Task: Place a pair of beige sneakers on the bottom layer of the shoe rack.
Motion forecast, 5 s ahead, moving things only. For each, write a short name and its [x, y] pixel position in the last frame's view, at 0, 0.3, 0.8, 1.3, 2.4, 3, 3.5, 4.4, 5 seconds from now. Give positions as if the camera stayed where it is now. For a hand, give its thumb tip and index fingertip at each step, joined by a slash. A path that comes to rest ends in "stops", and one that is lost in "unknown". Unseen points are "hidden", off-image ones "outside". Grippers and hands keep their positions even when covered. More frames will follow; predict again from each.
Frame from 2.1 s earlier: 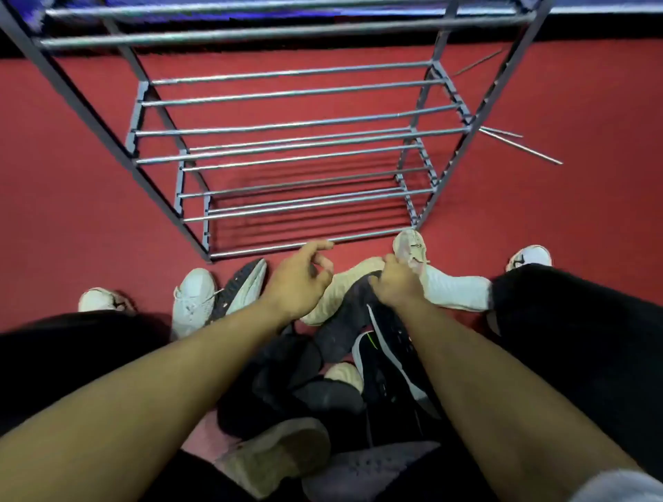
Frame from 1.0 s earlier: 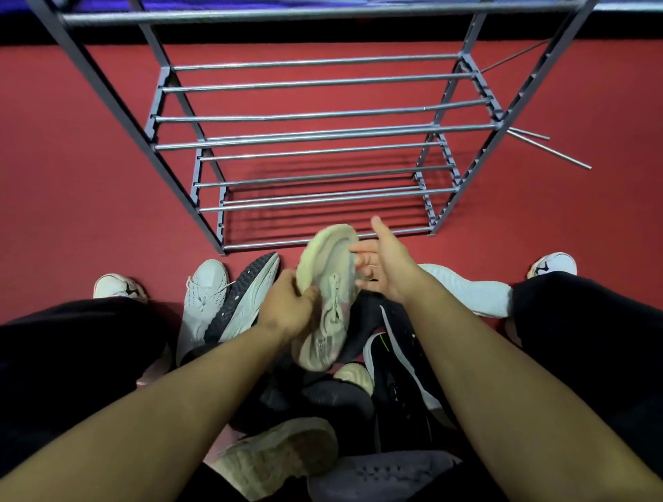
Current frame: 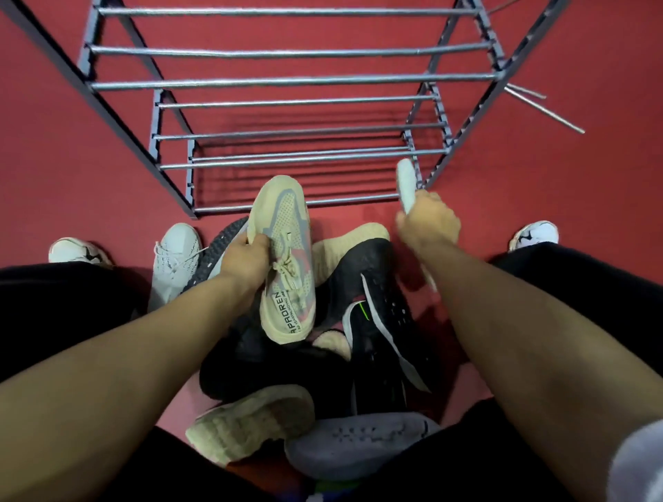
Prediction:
beige sneaker with pink and grey pattern: [283, 259] [231, 245] [234, 265] [242, 255] [282, 286] [366, 280] [341, 254] [274, 319] [282, 272]
beige sneaker with pink and grey pattern: [251, 422] [251, 422] [251, 422] [251, 422] [251, 422] [257, 428] [288, 321] [237, 254] [215, 258]
white sneaker with black lettering: [411, 207] [309, 334] [282, 353] stops
beige sneaker with lime streak: [345, 246] [345, 246] [338, 255] [353, 249] [359, 328] stops
left hand: [264, 233]/[270, 238] [202, 206]/[213, 217] [212, 241]/[221, 249] [222, 236]/[231, 238] [262, 267]/[269, 274] [282, 406]/[274, 373] [260, 346]/[283, 285] [248, 282]/[252, 293] [218, 293]/[230, 285]
right hand: [403, 213]/[418, 206] [287, 286]/[313, 281] [335, 248]/[337, 246] [337, 250]/[334, 237] [299, 285]/[296, 303] [380, 295]/[384, 294] [358, 277]/[350, 273] [294, 249]/[281, 263] [308, 279]/[314, 286]

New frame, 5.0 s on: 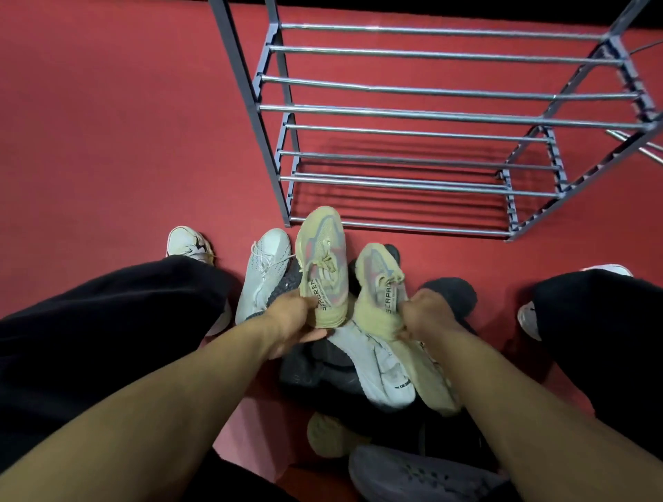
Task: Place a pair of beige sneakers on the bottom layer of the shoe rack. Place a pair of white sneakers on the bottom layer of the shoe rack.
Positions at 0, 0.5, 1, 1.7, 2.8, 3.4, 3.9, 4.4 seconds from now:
beige sneaker with pink and grey pattern: [379, 291] [376, 197] [358, 188] [358, 183] stops
beige sneaker with pink and grey pattern: [323, 266] [322, 193] [323, 186] stops
white sneaker with green heel stripe: [290, 279] [290, 279] [290, 279] [301, 266] [413, 283] [353, 300] [358, 299] [372, 285]
left hand: [315, 299]/[326, 294] [309, 221]/[318, 212] [309, 204]/[310, 214] [311, 269]/[300, 240] [366, 346]/[354, 364] [255, 286]/[246, 280] [262, 293]/[252, 304] [259, 247]/[243, 261]
right hand: [400, 302]/[405, 310] [388, 217]/[390, 213] [364, 208]/[366, 204] [369, 256]/[370, 261] [430, 310]/[422, 314] [374, 322]/[366, 320] [378, 316]/[370, 312] [388, 308]/[380, 311]

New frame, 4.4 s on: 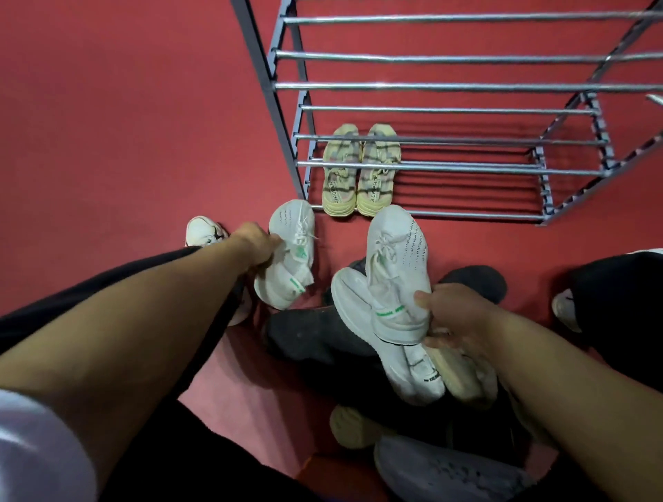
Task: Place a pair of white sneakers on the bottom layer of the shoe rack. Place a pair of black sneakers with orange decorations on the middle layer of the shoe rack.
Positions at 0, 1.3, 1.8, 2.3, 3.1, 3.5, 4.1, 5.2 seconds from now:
white sneaker with green heel stripe: [398, 274] [497, 179] [492, 173] [491, 178] stops
white sneaker with green heel stripe: [287, 255] [445, 174] [453, 171] [449, 175] stops
white sneaker with black lettering: [385, 342] [385, 342] [385, 342] [385, 342] [383, 335] [367, 320] [342, 290] [431, 311]
beige sneaker with lime streak: [461, 367] [461, 367] [461, 367] [461, 367] [446, 343] [453, 355] [447, 420] [447, 420]
black sneaker with orange heel stripe: [311, 334] [311, 334] [311, 334] [311, 334] [311, 334] [311, 334] hidden [364, 345]
left hand: [278, 236]/[263, 251] [435, 187]/[441, 190] [443, 182]/[447, 183] [428, 208]/[438, 210] [406, 329]/[373, 338] [360, 306]/[339, 296] [328, 287]/[317, 274] [381, 383]/[357, 349]
right hand: [415, 298]/[407, 301] [509, 207]/[510, 204] [494, 210]/[500, 211] [486, 248]/[491, 238] [449, 355]/[452, 339] [439, 367]/[455, 357] [398, 297]/[396, 322] [411, 309]/[420, 332]

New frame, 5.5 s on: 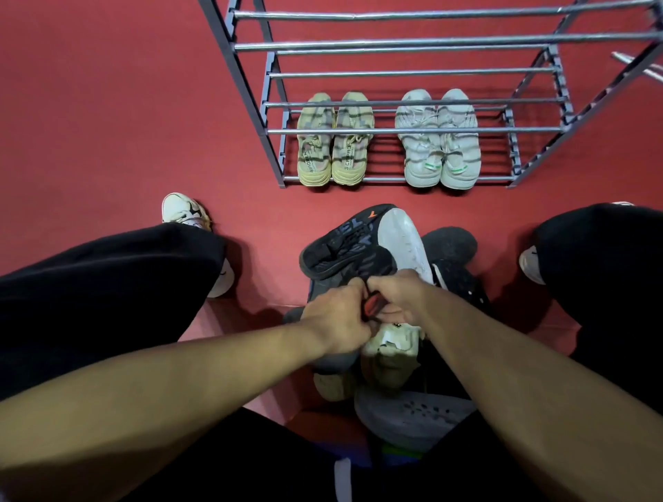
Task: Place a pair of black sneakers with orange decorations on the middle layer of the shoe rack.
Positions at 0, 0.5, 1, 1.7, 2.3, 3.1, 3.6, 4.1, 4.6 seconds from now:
black sneaker with orange heel stripe: [357, 300] [395, 271] [396, 276] [416, 264] [412, 273] [397, 275] [392, 274] [390, 312] [383, 304]
black sneaker with orange heel stripe: hidden hidden hidden hidden hidden [351, 251] [355, 248] [404, 226] [369, 233]
black sneaker with blue lettering and orange marks: [344, 242] [344, 242] [344, 242] [345, 208] [329, 247] stops
black sneaker with grey sole: hidden [329, 337] [327, 334] [313, 301] [294, 258] [292, 236] stops
left hand: [377, 316]/[364, 302] [330, 301]/[319, 287] [331, 314]/[316, 308] [318, 238]/[301, 211] [344, 189]/[327, 195] [328, 287]/[307, 270] [359, 282]/[332, 267] [398, 273]/[401, 274] [360, 256]/[366, 247]
right hand: [365, 287]/[370, 290] [408, 251]/[425, 243] [397, 277]/[407, 270] [426, 259]/[422, 258] [420, 270]/[421, 272] [410, 294]/[417, 285] [419, 259]/[425, 266] [392, 254]/[391, 249] [416, 226]/[400, 240]

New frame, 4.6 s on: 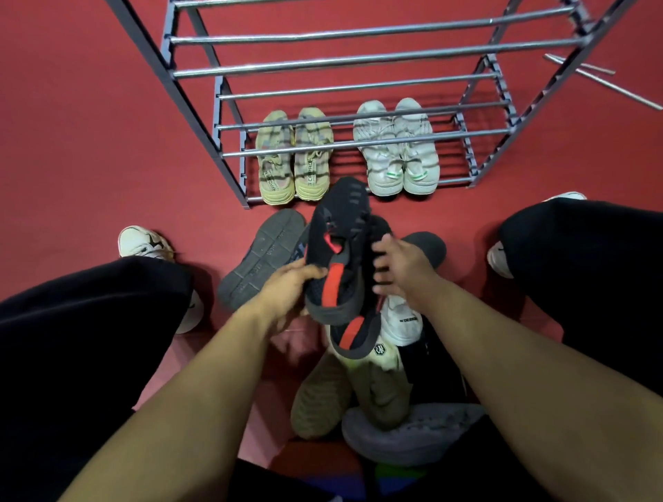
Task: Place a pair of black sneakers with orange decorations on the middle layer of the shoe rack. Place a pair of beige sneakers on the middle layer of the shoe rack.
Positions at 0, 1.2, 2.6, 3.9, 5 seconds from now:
beige sneaker with lime streak: [378, 378] [378, 378] [378, 378] [366, 350] [350, 274]
beige sneaker with lime streak: [320, 397] [320, 397] [320, 397] [309, 368] [307, 323]
black sneaker with orange heel stripe: [359, 321] [361, 189] [317, 101] stops
black sneaker with orange heel stripe: [338, 250] [282, 173] [265, 107] stops
left hand: [330, 276]/[335, 265] [275, 197]/[277, 199] [252, 160]/[250, 158] [338, 352]/[339, 340] [328, 274]/[337, 254]
right hand: [383, 239]/[369, 254] [378, 208]/[393, 192] [353, 184]/[352, 172] [380, 356]/[386, 348] [365, 285]/[367, 270]

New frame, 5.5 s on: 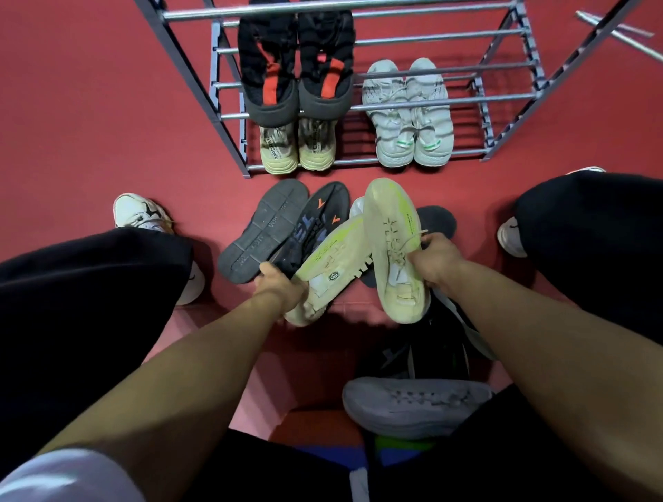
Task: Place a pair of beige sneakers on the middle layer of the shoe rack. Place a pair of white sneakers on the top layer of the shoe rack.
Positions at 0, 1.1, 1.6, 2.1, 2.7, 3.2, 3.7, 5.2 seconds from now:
white sneaker with black lettering: [359, 210] [359, 210] [359, 210] [359, 210] [359, 210] [359, 210] [389, 257] [388, 256]
beige sneaker with lime streak: [396, 249] [437, 172] [490, 70] [473, 39] [480, 29] [474, 48] stops
beige sneaker with lime streak: [331, 269] [377, 190] [427, 69] [421, 32] [430, 25] [420, 49] stops
greyish-white lace-up sneaker: [416, 406] [416, 406] [416, 406] [416, 406] [416, 406] [416, 406] [416, 406] [348, 284]
left hand: [305, 281]/[276, 279] [364, 211]/[364, 219] [413, 103]/[411, 111] [409, 59]/[405, 80] [418, 71]/[401, 93] [384, 219]/[396, 222] [367, 297]/[372, 297] [348, 320]/[347, 320]
right hand: [410, 254]/[412, 250] [463, 205]/[447, 194] [523, 99]/[502, 95] [495, 63]/[490, 62] [501, 71]/[500, 70] [426, 245]/[422, 246] [426, 296]/[431, 293] [416, 288]/[422, 286]

